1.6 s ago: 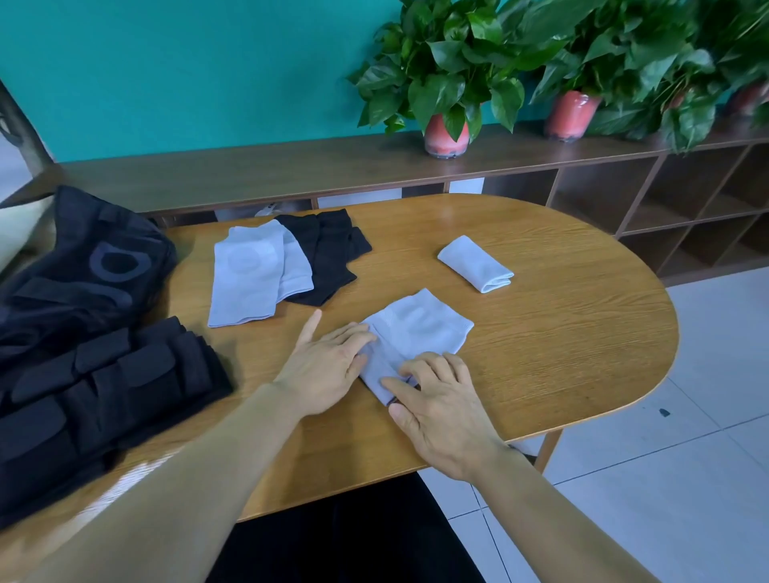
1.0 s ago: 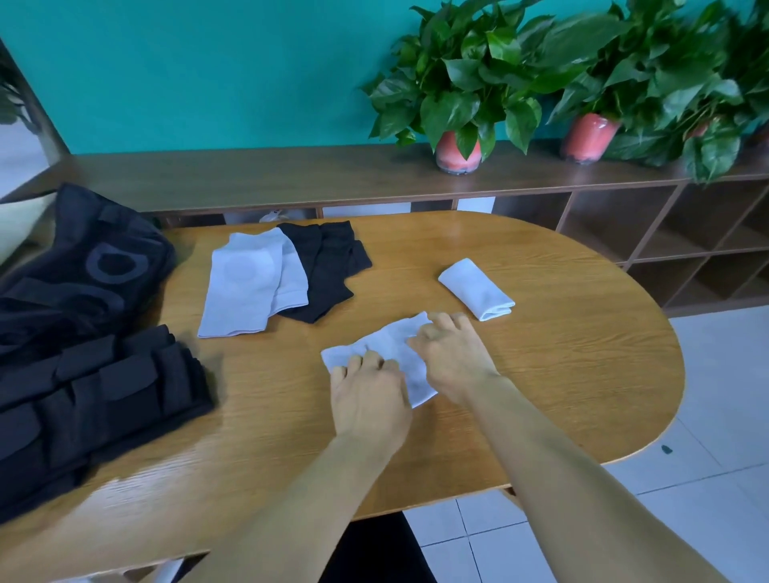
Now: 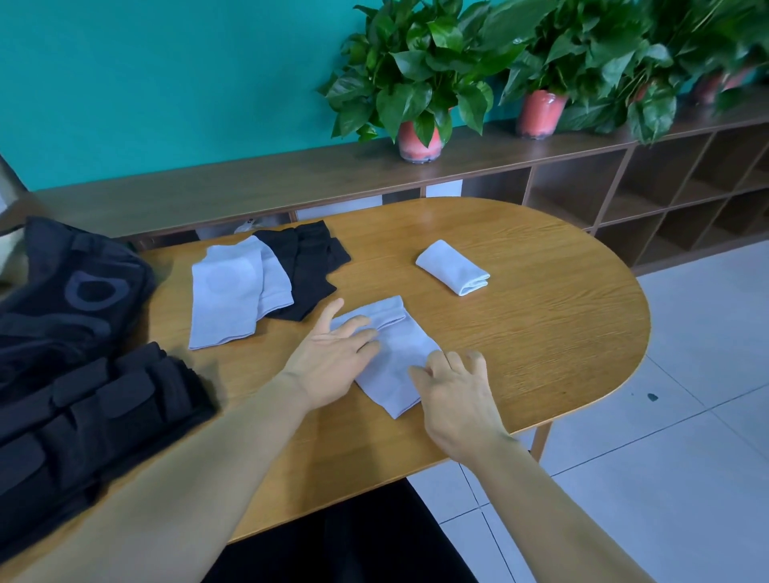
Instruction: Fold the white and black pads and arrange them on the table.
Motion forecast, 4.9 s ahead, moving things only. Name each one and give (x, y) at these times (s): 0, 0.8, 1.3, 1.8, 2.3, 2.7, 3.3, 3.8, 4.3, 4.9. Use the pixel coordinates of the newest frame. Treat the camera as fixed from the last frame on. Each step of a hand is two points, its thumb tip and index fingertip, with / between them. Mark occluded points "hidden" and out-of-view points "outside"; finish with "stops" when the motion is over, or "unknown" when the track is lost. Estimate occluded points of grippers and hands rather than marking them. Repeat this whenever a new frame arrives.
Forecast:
white knit pad: (392, 355) (384, 357) (381, 368) (377, 355) (378, 348) (377, 350) (374, 351) (373, 353) (382, 346) (379, 339)
left hand: (337, 357)/(360, 352) (359, 393)/(368, 377) (362, 425)/(358, 411) (363, 379)/(354, 388) (352, 346)/(345, 350) (334, 351)/(336, 333) (359, 386)/(367, 349) (354, 369)/(367, 378) (357, 352)/(345, 366) (335, 328)/(334, 327)
right hand: (448, 395)/(430, 396) (427, 385)/(410, 377) (417, 430)/(400, 402) (414, 370)/(433, 384) (416, 347)/(423, 351) (431, 347)/(425, 333) (404, 392)/(409, 344) (407, 389)/(394, 368) (418, 347)/(407, 349) (412, 306)/(424, 313)

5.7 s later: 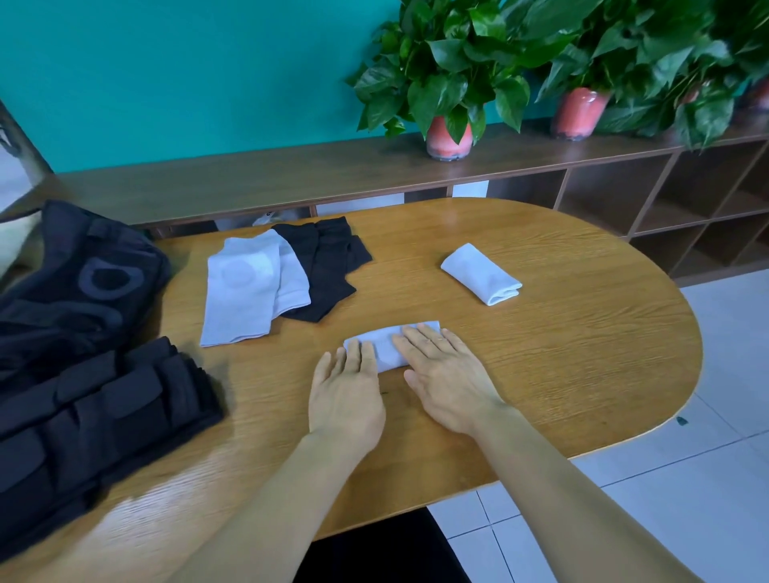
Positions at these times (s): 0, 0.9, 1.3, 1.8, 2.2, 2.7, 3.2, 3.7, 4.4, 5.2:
white knit pad: (387, 345) (450, 289) (453, 281) stops
white knit pad with ring cushion: (240, 291) (240, 291) (240, 291) (240, 291) (240, 291) (235, 280) (252, 310) (302, 422) (309, 413) (341, 412)
left hand: (363, 373)/(362, 329) (430, 277)/(437, 264) (434, 265)/(440, 255) (389, 270)/(393, 251) (246, 296)/(248, 269) (205, 301)/(208, 274) (216, 306)/(220, 275) (295, 395)/(296, 357) (309, 462)/(296, 386) (321, 361)/(325, 315)
right hand: (406, 364)/(396, 330) (461, 317)/(459, 304) (455, 311)/(460, 299) (442, 305)/(448, 297) (313, 336)/(314, 303) (270, 334)/(269, 333) (321, 334)/(314, 343) (354, 463)/(364, 465) (319, 462)/(344, 385) (346, 365)/(336, 321)

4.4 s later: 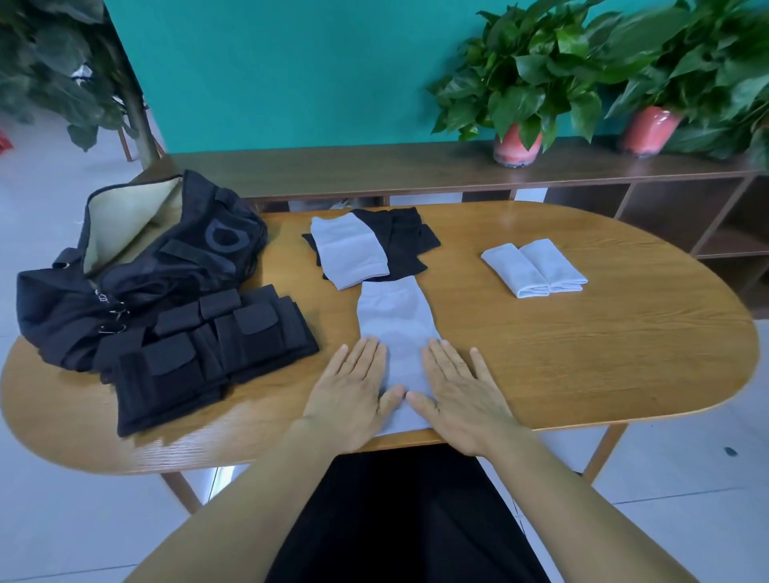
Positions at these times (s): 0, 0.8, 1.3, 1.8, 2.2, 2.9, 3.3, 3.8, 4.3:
white knit pad with ring cushion: (401, 351) (427, 354) (427, 354) (427, 354) (427, 354) (422, 342) (426, 338) (430, 338) (434, 342)
left hand: (402, 386)/(383, 335) (404, 319)/(409, 282) (416, 318)/(398, 283) (401, 313)/(382, 285) (431, 398)/(419, 382) (405, 381)/(397, 389) (418, 358)/(403, 373) (401, 348)/(393, 355) (375, 347)/(385, 352)
right hand: (409, 388)/(424, 340) (426, 324)/(420, 287) (427, 325)/(436, 287) (449, 320)/(463, 291) (445, 375)/(443, 360) (464, 416)/(453, 399) (460, 354)/(484, 374) (466, 356)/(472, 370) (496, 353)/(494, 356)

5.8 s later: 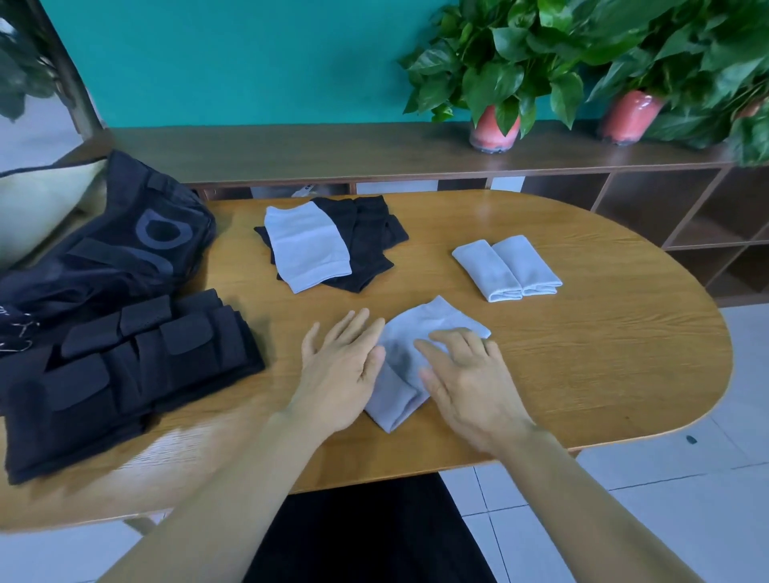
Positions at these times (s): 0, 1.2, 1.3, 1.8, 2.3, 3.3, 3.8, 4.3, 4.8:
white knit pad with ring cushion: (411, 352) (418, 357) (418, 356) (411, 351) (414, 361) (406, 353) (405, 334) stops
left hand: (380, 339)/(381, 311) (371, 353)/(405, 338) (367, 350)/(405, 336) (433, 383)/(416, 369) (392, 385)/(398, 355) (388, 375)/(366, 391) (381, 334)/(369, 317) (357, 337)/(355, 327) (391, 375)/(394, 335)
right hand: (424, 366)/(422, 351) (454, 375)/(462, 388) (452, 376)/(461, 391) (468, 366)/(457, 366) (457, 399)/(448, 404) (443, 379)/(438, 374) (436, 336)/(444, 316) (464, 338)/(458, 323) (422, 398)/(415, 341)

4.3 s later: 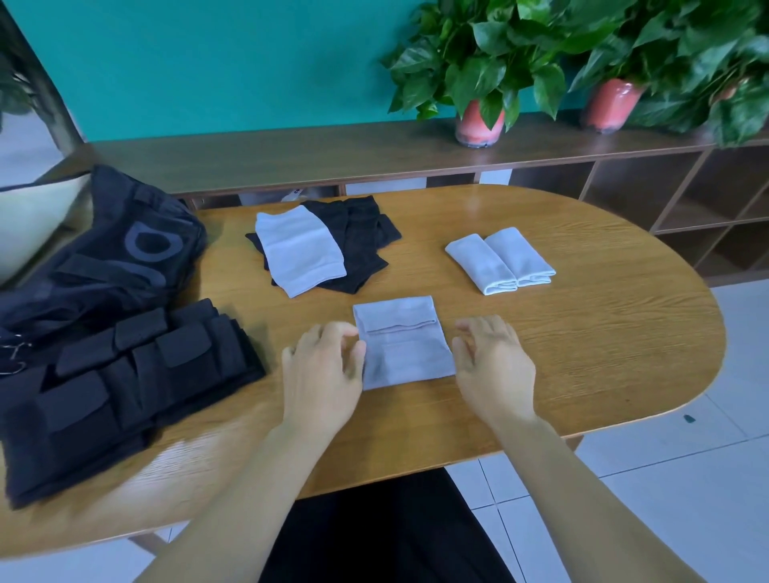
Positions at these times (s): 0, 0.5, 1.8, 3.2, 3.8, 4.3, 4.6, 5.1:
white knit pad with ring cushion: (402, 343) (402, 342) (399, 320) (392, 322) (440, 290) (451, 267) stops
left hand: (356, 342)/(353, 331) (391, 378)/(393, 337) (370, 296)/(363, 314) (367, 331)/(371, 297) (403, 291)/(429, 262) (416, 264)/(449, 244) (408, 263)/(447, 236) (328, 291)/(334, 240)
right hand: (463, 336)/(456, 322) (425, 401)/(414, 342) (428, 295)/(423, 295) (408, 332)/(401, 302) (456, 318)/(455, 310) (453, 290)/(456, 283) (453, 288)/(459, 281) (388, 292)/(395, 274)

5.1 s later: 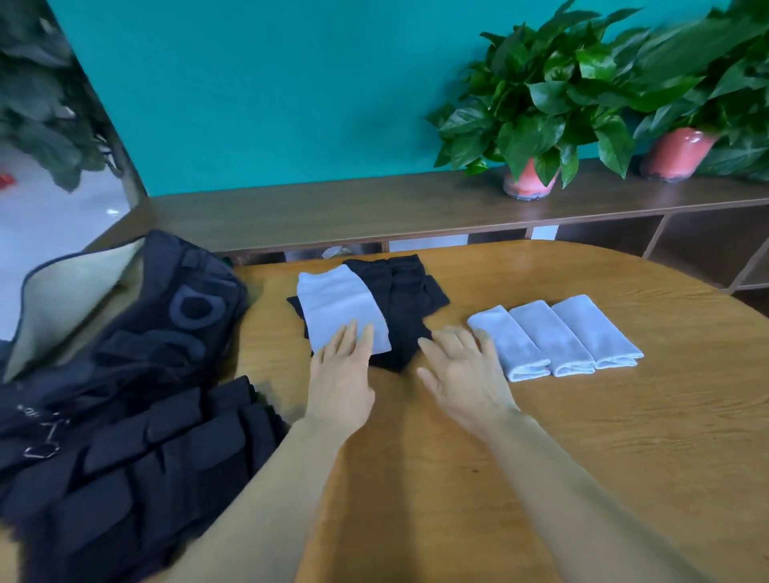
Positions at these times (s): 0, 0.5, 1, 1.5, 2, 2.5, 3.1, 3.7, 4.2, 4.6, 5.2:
white knit pad: (340, 308) (321, 307) (337, 345) (384, 514) (378, 488) (397, 521) (397, 521) (397, 521) (397, 521) (411, 515) (410, 505)
left hand: (357, 369)/(365, 312) (336, 374)/(322, 331) (313, 394)/(316, 330) (335, 490)/(347, 422) (390, 511)/(359, 444) outside/(355, 462) (364, 446)/(366, 414) (392, 449)/(366, 385) (385, 471)/(383, 420) outside (400, 539)/(380, 545)
right hand: (424, 371)/(432, 349) (377, 343)/(372, 347) (408, 377)/(401, 386) (446, 580)/outside (391, 537)/(390, 448) (416, 580)/(428, 458) (428, 460)/(419, 424) (402, 443)/(412, 377) (447, 440)/(437, 415) outside/(442, 573) (451, 538)/(477, 557)

